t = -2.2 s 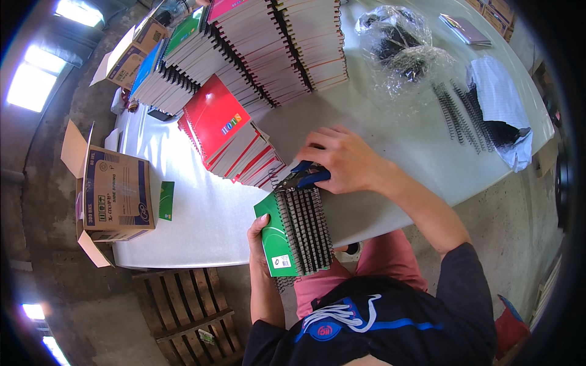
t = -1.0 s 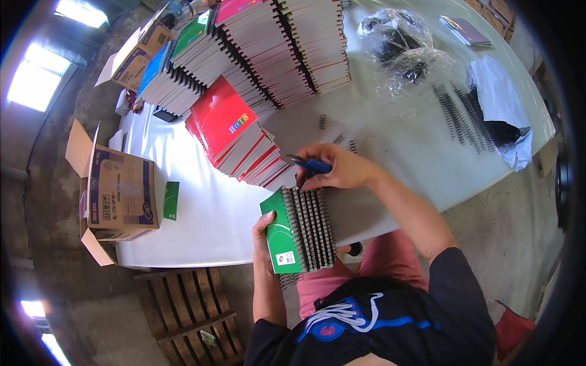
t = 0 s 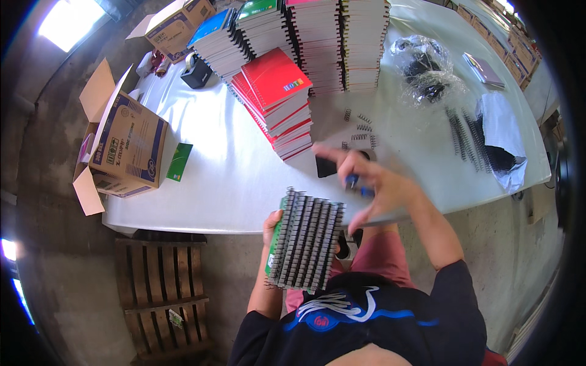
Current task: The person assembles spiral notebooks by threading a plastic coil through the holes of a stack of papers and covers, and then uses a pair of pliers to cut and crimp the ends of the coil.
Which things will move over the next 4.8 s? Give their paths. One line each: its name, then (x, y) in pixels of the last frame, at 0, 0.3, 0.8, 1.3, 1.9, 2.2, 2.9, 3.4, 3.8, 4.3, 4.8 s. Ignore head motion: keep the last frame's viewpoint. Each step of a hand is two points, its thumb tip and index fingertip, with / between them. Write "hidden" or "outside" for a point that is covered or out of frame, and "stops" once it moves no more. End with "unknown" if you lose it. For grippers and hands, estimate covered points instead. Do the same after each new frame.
stack of green spiral notebooks: (304, 241) (330, 272) (319, 208) (267, 210) (286, 217) (283, 219) (284, 219) (280, 227) (282, 229) (275, 226) (280, 238)
blue-handled pliers: (359, 187) (367, 221) (391, 188) (383, 224) (351, 240) (349, 239) (351, 245) (348, 251) (362, 247) (331, 248) (349, 259)
left hand: (268, 213)/(298, 205) (295, 235)/(335, 225) (276, 279)/(299, 213) (263, 210)/(290, 192) (262, 220)/(281, 201) (257, 223)/(275, 202) (254, 224)/(271, 205) (238, 235)/(261, 210) (244, 244)/(264, 212) (241, 236)/(260, 208) (241, 250)/(263, 215)
right hand: (349, 224)/(348, 180) (364, 267)/(347, 224) (350, 232)/(368, 184) (339, 258)/(353, 222) (371, 239)/(341, 214) (365, 244)/(341, 224) (371, 244)/(348, 223) (359, 260)/(356, 240) (369, 271)/(374, 241) (347, 248)/(326, 230) (351, 283)/(376, 259)

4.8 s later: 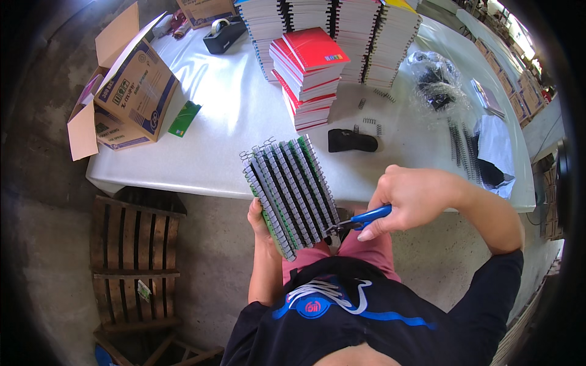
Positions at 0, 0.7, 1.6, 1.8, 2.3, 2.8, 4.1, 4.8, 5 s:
stack of green spiral notebooks: (291, 197) (287, 194) (295, 195) (293, 190) (291, 191) (300, 191) (271, 181) (278, 187) (290, 182)
blue-handled pliers: (363, 219) (354, 218) (357, 226) (347, 203) (339, 217) (357, 207) (403, 169) stops
left hand: (249, 203)/(276, 172) (247, 202)/(273, 172) (259, 200)/(284, 173) (260, 194)/(286, 168) (255, 196)/(283, 169) (274, 192)/(299, 170) (238, 188)/(258, 165) (253, 180)/(245, 167) (227, 201)/(238, 164)
right hand: (366, 241)/(387, 225) (367, 237)/(361, 209) (365, 245)/(378, 224) (363, 211)/(348, 181) (356, 231)/(356, 206) (374, 225)/(388, 198) (402, 185)/(407, 160) (289, 196)/(274, 176) (329, 183)/(295, 185)

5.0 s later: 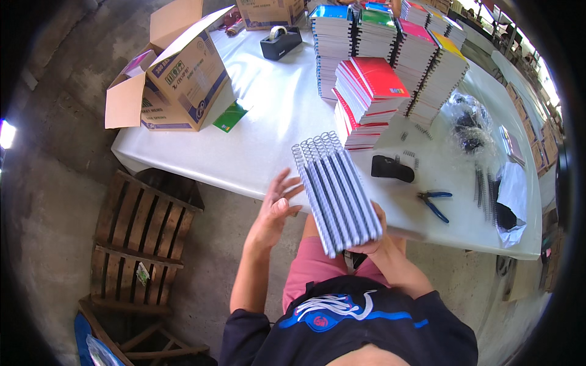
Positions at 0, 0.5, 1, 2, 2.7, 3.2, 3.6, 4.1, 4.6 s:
stack of green spiral notebooks: (337, 197) (340, 276) (330, 189) (332, 173) (332, 180) stops
left hand: (284, 202)/(289, 170) (308, 296)/(336, 214) (328, 215)/(295, 168) (332, 201)/(303, 148) (323, 210)/(303, 152) (321, 210)/(298, 160) (322, 208)/(307, 158) stops
right hand: (372, 204)/(341, 200) (370, 258)/(339, 261) (357, 230)/(372, 151) (339, 202)/(361, 147) (345, 214)/(362, 152) (371, 173)/(368, 162) (369, 168)/(369, 162) (364, 168)/(355, 156) (338, 206)/(330, 143)

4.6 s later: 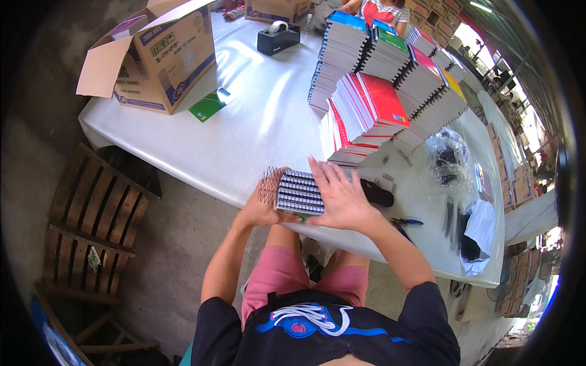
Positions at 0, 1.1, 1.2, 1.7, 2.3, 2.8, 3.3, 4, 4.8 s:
stack of green spiral notebooks: (309, 195) (320, 222) (320, 231) (340, 209) (317, 227) (343, 245) (333, 237) (281, 193) (349, 235)
left hand: (297, 221)/(287, 169) (313, 229)/(314, 213) (312, 231)/(315, 219) (261, 238)/(291, 204) (290, 242)/(294, 208) (327, 245)/(309, 235) (318, 235)/(321, 227) (283, 219)/(273, 182) (331, 247)/(341, 259)
right hand: (311, 222)/(315, 156) (323, 245)/(345, 210) (332, 248)/(343, 213) (357, 216)/(342, 206) (324, 249)/(348, 208) (357, 257)/(367, 240) (342, 258)/(343, 265) (399, 241)/(412, 212) (372, 246)/(366, 194)

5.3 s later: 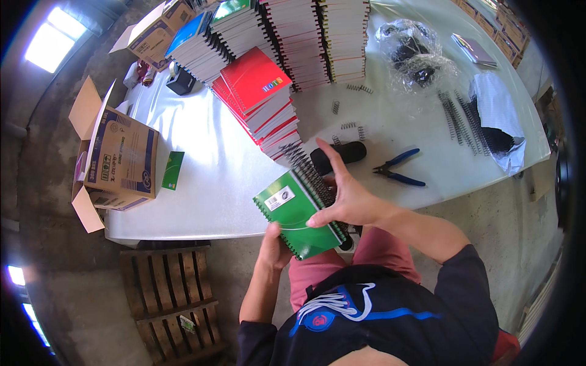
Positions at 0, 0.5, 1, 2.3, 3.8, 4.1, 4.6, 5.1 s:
stack of green spiral notebooks: (301, 210) (281, 216) (286, 220) (286, 223) (293, 216) (308, 207) (312, 194) (314, 193)
blue-handled pliers: (394, 169) (394, 169) (394, 169) (394, 169) (400, 159) (377, 153) (363, 137) (363, 139)
black sock-like sleeve: (339, 156) (337, 158) (335, 173) (332, 169) (344, 172) stops
left hand: (273, 226)/(287, 199) (255, 225)/(271, 203) (259, 226)/(276, 209) (258, 231)/(273, 211) (262, 220)/(283, 199) (279, 207)/(298, 187) (283, 193)/(300, 177) (284, 190)/(301, 174)
right hand: (312, 222)/(321, 140) (344, 170)/(336, 138) (331, 175)/(329, 155) (335, 166)/(321, 166) (398, 177)/(399, 154) (383, 163)/(379, 138) (369, 152)/(363, 128) (366, 150)/(362, 132)

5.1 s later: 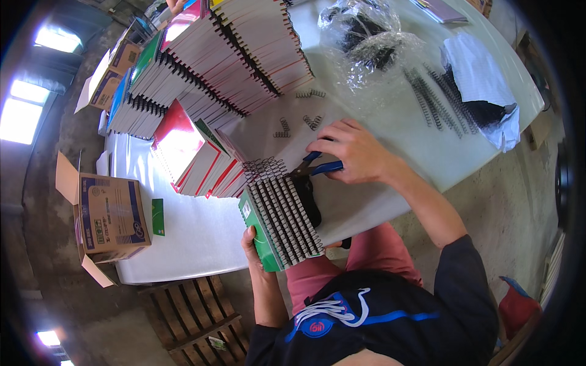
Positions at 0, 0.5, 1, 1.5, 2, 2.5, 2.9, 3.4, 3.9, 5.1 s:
blue-handled pliers: (311, 167) (311, 166) (313, 157) (303, 166) (303, 167) (308, 166) (301, 160) (296, 165) (298, 163) (291, 165)
right hand: (326, 167)/(316, 151) (324, 169)/(313, 153) (326, 155)/(319, 141) (318, 166)/(304, 147) (321, 170)/(305, 153) (322, 166)/(314, 154) (319, 161)/(304, 142) (311, 169)/(299, 151) (313, 166)/(300, 148) (304, 166)/(294, 150)

